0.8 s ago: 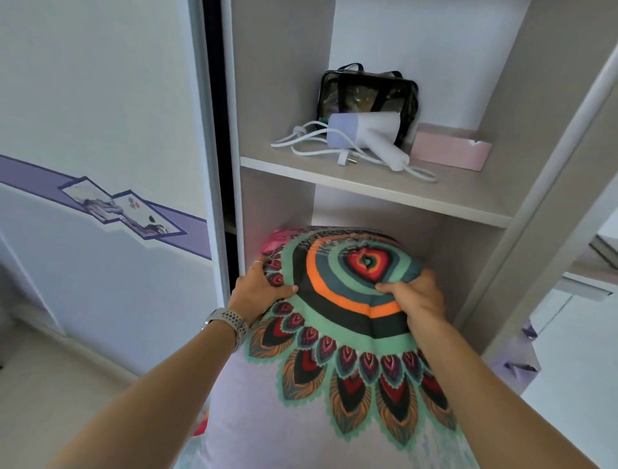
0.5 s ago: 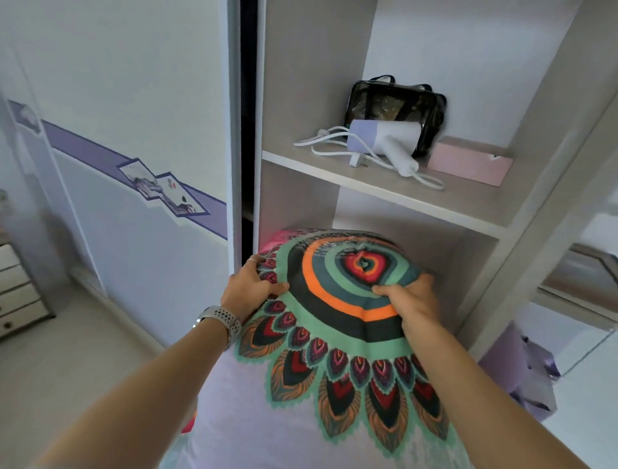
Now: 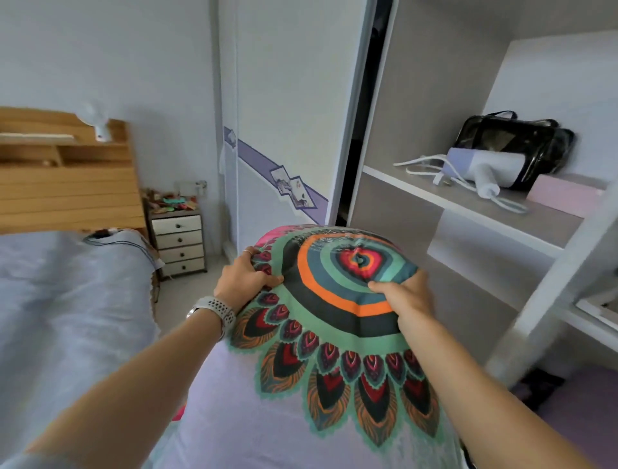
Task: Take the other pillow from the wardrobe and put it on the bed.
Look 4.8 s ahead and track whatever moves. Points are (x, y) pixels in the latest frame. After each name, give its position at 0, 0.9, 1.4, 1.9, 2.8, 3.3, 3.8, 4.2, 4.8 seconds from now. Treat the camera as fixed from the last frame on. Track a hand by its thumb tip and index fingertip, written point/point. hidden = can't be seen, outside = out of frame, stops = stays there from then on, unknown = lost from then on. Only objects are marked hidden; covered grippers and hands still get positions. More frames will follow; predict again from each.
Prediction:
colorful peacock-pattern pillow: (333, 319) (190, 248) (200, 219) (174, 193) (119, 160) (85, 160) (50, 164) (26, 171) (11, 204)
left hand: (283, 278)/(265, 258) (126, 217)/(101, 205) (157, 192)/(136, 184) (136, 172)/(111, 167) (84, 144)/(54, 141) (49, 155)/(18, 155) (17, 162)/outside outside outside
right hand: (370, 281)/(403, 278) (214, 208)/(244, 197) (220, 185)/(242, 178) (189, 166)/(207, 159) (127, 141)/(140, 135) (84, 143)/(92, 137) (45, 150)/(51, 143) (14, 161)/(15, 153) outside

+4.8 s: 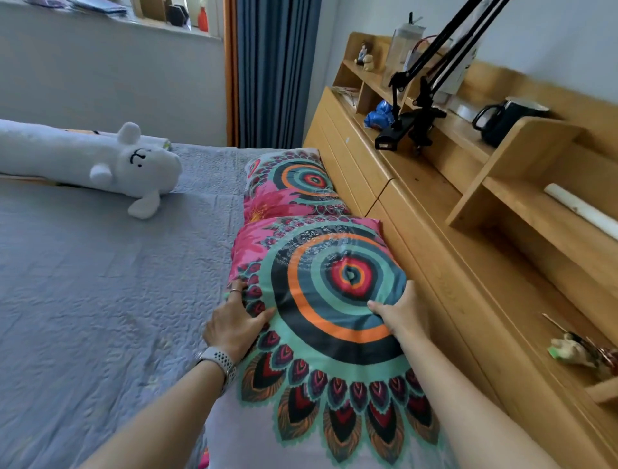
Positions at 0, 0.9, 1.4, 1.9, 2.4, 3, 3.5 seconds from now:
colorful peacock-pattern pillow: (328, 340) (315, 337) (314, 346) stops
left hand: (278, 306)/(246, 283) (297, 280)/(288, 256) (300, 291)/(295, 270) (296, 326)/(287, 301) (296, 334)/(285, 311) (296, 358)/(285, 329) (296, 381)/(286, 349)
right hand: (366, 301)/(393, 292) (324, 281)/(342, 254) (317, 287)/(331, 270) (311, 317)/(327, 297) (326, 334)/(340, 310) (330, 357)/(348, 333) (345, 380)/(364, 357)

